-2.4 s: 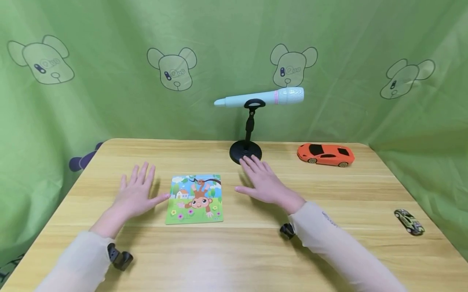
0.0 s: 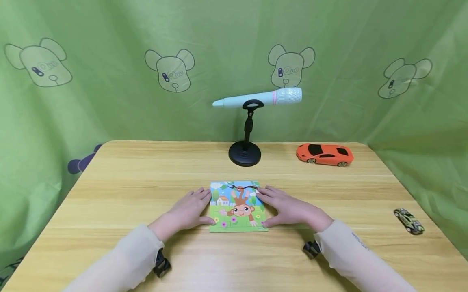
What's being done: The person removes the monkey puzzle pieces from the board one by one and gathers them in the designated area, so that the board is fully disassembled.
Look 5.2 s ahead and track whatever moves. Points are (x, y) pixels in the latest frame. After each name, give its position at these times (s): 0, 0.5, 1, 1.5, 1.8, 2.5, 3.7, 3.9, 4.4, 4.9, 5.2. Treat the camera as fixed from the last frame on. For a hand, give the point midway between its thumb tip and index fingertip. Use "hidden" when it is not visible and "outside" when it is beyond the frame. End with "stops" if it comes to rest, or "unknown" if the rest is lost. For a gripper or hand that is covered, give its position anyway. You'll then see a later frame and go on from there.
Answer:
puzzle piece with cloud and leaf: (223, 191) (223, 191) (223, 191) (223, 191) (220, 190) (221, 189) (274, 181) (280, 182) stops

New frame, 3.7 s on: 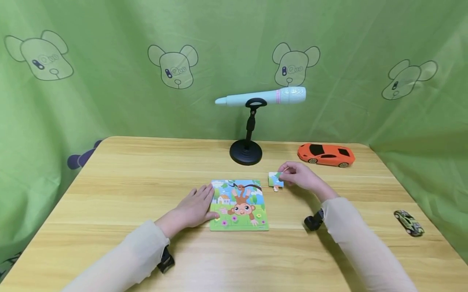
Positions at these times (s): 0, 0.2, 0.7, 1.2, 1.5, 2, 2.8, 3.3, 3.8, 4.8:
puzzle piece with branch and monkey tail: (238, 188) (238, 188) (238, 188) (238, 188) (238, 188) (238, 188) (237, 188) (239, 185) (246, 182) (311, 182)
right hand: (289, 175) (295, 176) (295, 176) (282, 169) (261, 177) (244, 190) (242, 190) (246, 184) (261, 176) (324, 173)

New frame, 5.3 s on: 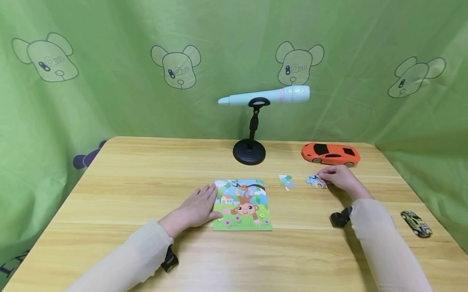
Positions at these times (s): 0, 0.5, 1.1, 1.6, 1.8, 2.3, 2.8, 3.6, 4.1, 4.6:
puzzle piece with curved branch and sky: (257, 190) (257, 190) (257, 190) (257, 190) (257, 190) (257, 190) (256, 191) (255, 189) (259, 181) (305, 171)
right hand: (328, 174) (326, 172) (293, 169) (265, 191) (263, 195) (262, 195) (262, 194) (261, 188) (271, 177) (320, 168)

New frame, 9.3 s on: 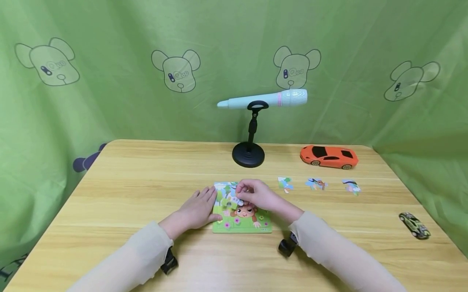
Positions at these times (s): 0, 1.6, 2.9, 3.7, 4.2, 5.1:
puzzle piece with house and fence: (233, 202) (293, 209) hidden hidden hidden (293, 210)
puzzle piece with monkey face: (243, 208) (243, 208) (243, 208) (242, 206) (242, 204) (253, 200)
right hand: (248, 194) (305, 202) (253, 200) (251, 201) (251, 201) (269, 189)

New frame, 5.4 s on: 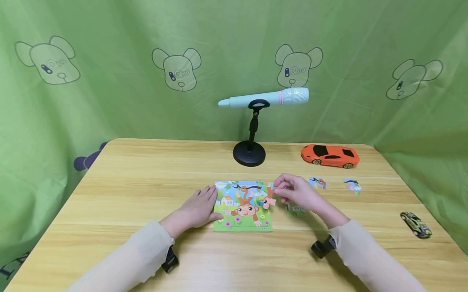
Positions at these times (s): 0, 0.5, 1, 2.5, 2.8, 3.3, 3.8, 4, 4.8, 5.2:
puzzle piece with monkey face: (268, 196) (303, 199) (327, 208) hidden (328, 206) (328, 206) (328, 206) (328, 206) (328, 206) hidden
puzzle piece with monkey ear and tree: (258, 204) (258, 204) (258, 204) (258, 204) (258, 204) (258, 204) (259, 204) (259, 203) (257, 202) (280, 195)
right hand: (285, 189) (320, 193) (338, 200) (291, 192) (275, 199) (272, 203) (271, 203) (271, 202) (274, 205) (295, 193)

